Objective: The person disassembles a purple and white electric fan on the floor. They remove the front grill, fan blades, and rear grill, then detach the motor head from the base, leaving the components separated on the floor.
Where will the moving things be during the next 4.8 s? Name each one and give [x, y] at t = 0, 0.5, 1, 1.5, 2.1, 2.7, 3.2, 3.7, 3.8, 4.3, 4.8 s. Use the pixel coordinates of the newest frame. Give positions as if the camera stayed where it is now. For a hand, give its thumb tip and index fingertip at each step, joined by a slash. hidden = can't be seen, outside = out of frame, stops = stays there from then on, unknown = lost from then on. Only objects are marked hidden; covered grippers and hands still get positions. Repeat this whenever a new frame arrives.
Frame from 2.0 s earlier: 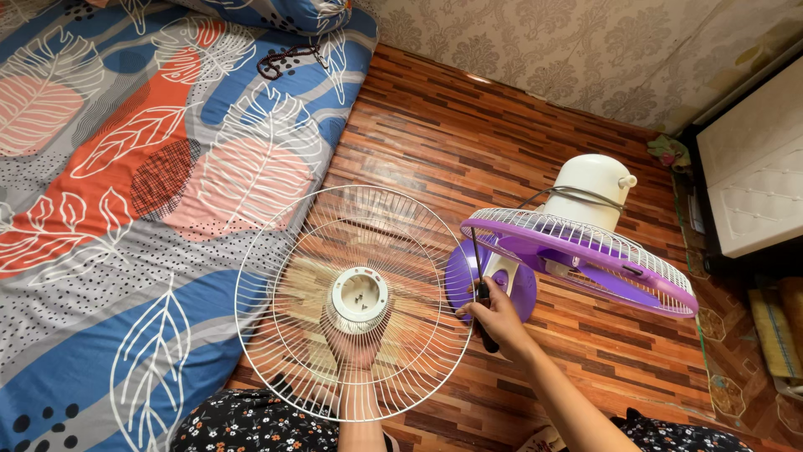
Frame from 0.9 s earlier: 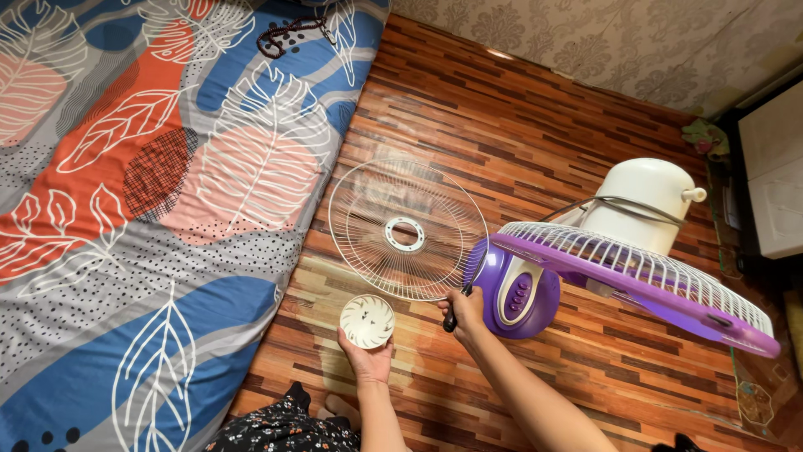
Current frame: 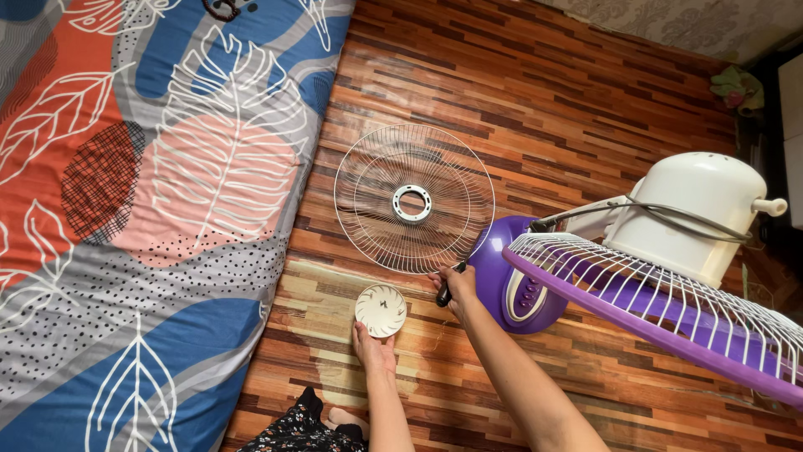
black-handled screwdriver: [457, 274] [464, 309] [469, 334] [493, 360] [522, 382] [565, 379] stops
purple and white electric fan: [634, 264] [634, 264] [634, 264] [634, 264] [625, 276] [574, 246] [570, 243] [570, 236] [568, 235] [630, 259] [618, 256]
purple plastic rim ring: [655, 326] [655, 326] [655, 326] [655, 326] [655, 326] [668, 316] [676, 307] [717, 263] [715, 265] [698, 268] [680, 268]
left hand: [356, 322]/[357, 313] [359, 327]/[358, 319] [355, 330]/[355, 319] [434, 289]/[436, 271] [614, 328]/[638, 292] [750, 371]/outside [771, 353]/outside outside outside outside outside
right hand: [442, 266]/[443, 266] [448, 309]/[453, 298] [471, 364]/[462, 337] [491, 376]/[477, 351] [515, 387]/[492, 354] [517, 341]/[507, 314] [524, 357]/[514, 317] [516, 357]/[509, 320] [514, 360]/[506, 325] [595, 332]/[593, 318] outside

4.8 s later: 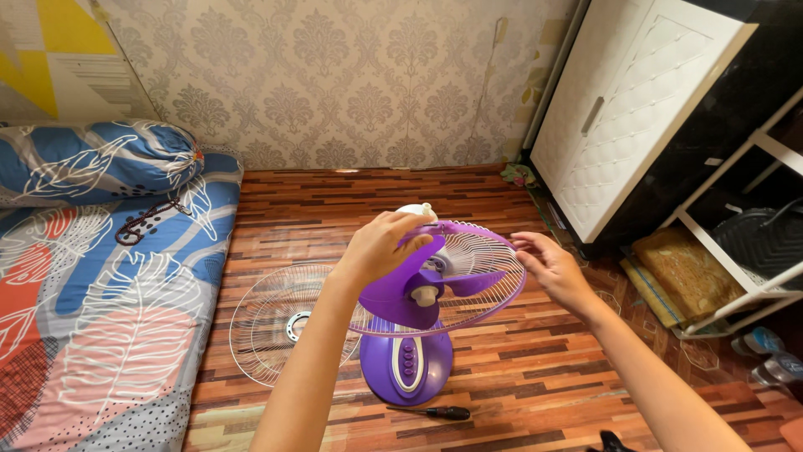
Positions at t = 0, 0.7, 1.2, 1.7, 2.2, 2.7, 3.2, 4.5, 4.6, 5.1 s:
left hand: [430, 240]/[431, 218] [421, 231]/[416, 229] [416, 242]/[413, 228] [413, 243]/[403, 233] [355, 258]/[357, 242] [323, 306]/[322, 289] [321, 308]/[321, 289] [326, 291]/[325, 291] [324, 288]/[321, 285] [321, 291]/[320, 285]
right hand: [520, 254]/[515, 239] [510, 248]/[505, 241] [511, 247]/[507, 239] [511, 248]/[512, 242] [510, 249]/[513, 247] [510, 246]/[513, 244] [501, 240]/[504, 237] [507, 244]/[509, 240] stops

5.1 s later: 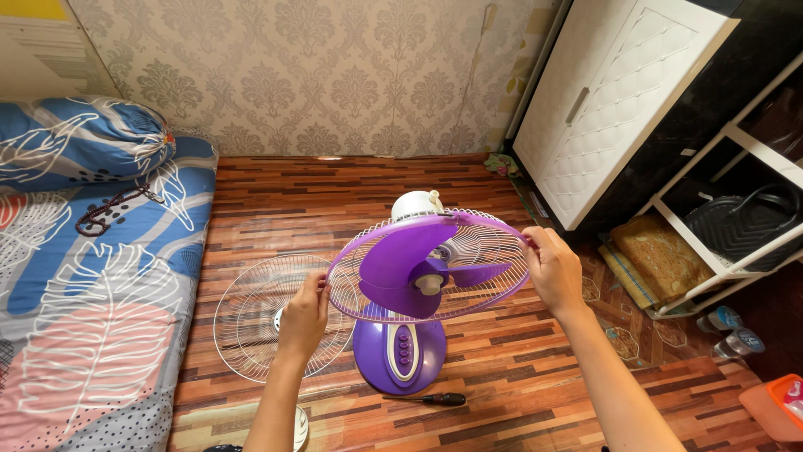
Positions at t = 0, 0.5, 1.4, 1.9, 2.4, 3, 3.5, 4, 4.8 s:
purple plastic rim ring: [428, 269] [428, 269] [425, 270] [425, 273] [428, 281] [427, 279] [431, 281] [435, 284] [437, 324]
left hand: [327, 287]/[325, 281] [330, 285]/[324, 284] [330, 284]/[327, 275] [331, 288]/[327, 277] [332, 290]/[329, 281] [338, 293]/[334, 283] [343, 295]/[336, 284] [345, 298]/[334, 285] [344, 317]/[331, 286]
right hand: [521, 241]/[522, 236] [521, 243]/[524, 238] [474, 228]/[475, 219] [476, 231]/[476, 223] [475, 228]/[476, 222] [495, 225]/[489, 218] [517, 228]/[520, 228] [529, 240]/[533, 234] [522, 322]/[526, 323]

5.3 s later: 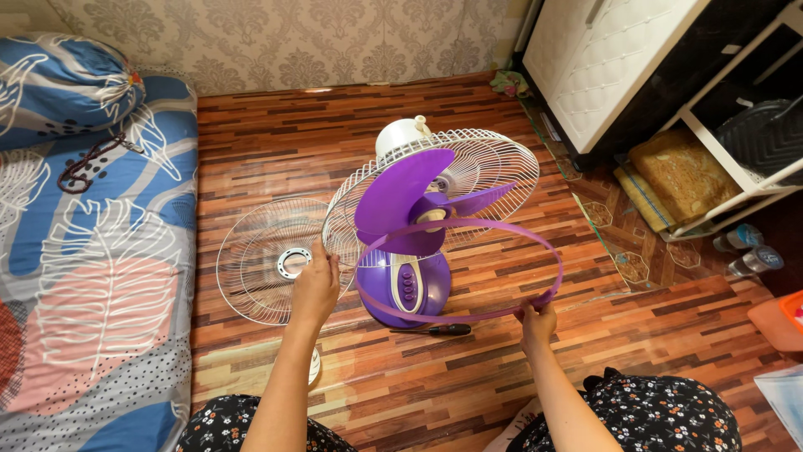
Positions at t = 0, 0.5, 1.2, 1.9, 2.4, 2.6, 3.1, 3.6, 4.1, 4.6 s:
purple plastic rim ring: [458, 270] [548, 274] [518, 284] [512, 275] [510, 265] stops
left hand: [334, 257]/[324, 244] [328, 254]/[309, 241] [321, 253]/[309, 253] [322, 255]/[323, 260] [325, 255]/[321, 255] [324, 256]/[315, 251] [335, 234]/[310, 212] [355, 223]/[335, 205] [367, 222]/[365, 221] [364, 226]/[363, 226]
right hand: [525, 298]/[529, 296] [541, 319]/[546, 317] [531, 332]/[534, 332] [525, 320]/[526, 321] [524, 305]/[520, 304] [513, 288]/[512, 283] [468, 234]/[472, 234] [433, 213]/[437, 221] [438, 214]/[441, 225] [429, 215]/[438, 219]

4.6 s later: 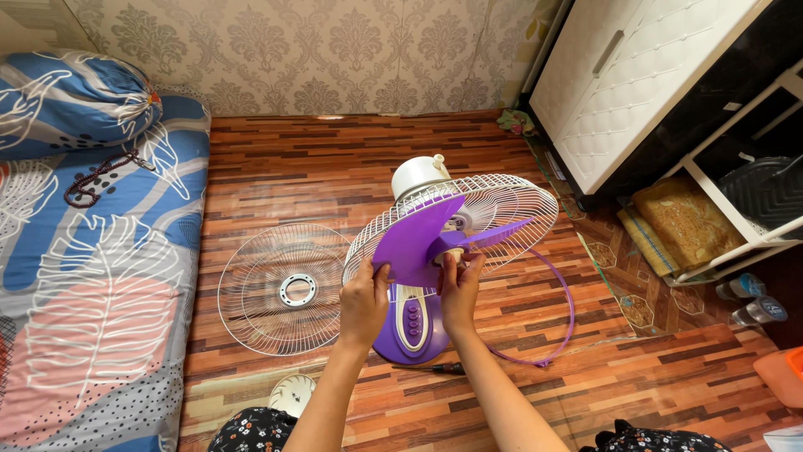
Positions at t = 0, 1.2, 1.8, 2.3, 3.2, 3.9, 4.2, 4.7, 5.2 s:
right hand: [449, 255]/[458, 259] [466, 253]/[449, 261] [440, 264]/[457, 254] [443, 260]/[462, 257] [468, 255]/[456, 262] [447, 263]/[461, 253] [460, 257]/[466, 257] [472, 259]/[467, 264] [444, 274]/[452, 258]

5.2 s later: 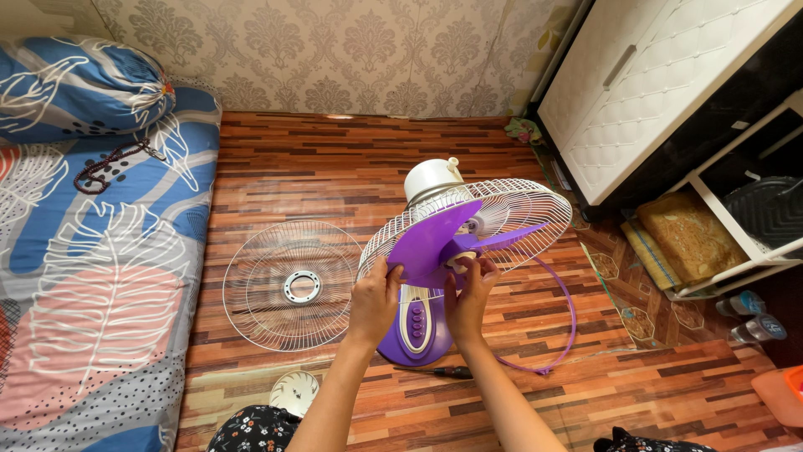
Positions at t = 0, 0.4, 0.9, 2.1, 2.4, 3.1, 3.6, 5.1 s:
right hand: [451, 275]/[460, 259] [453, 272]/[467, 255] [471, 261]/[468, 268] [454, 271]/[468, 257] [462, 262]/[471, 262] [466, 265]/[475, 258] [454, 275]/[460, 258] [453, 276]/[460, 260]

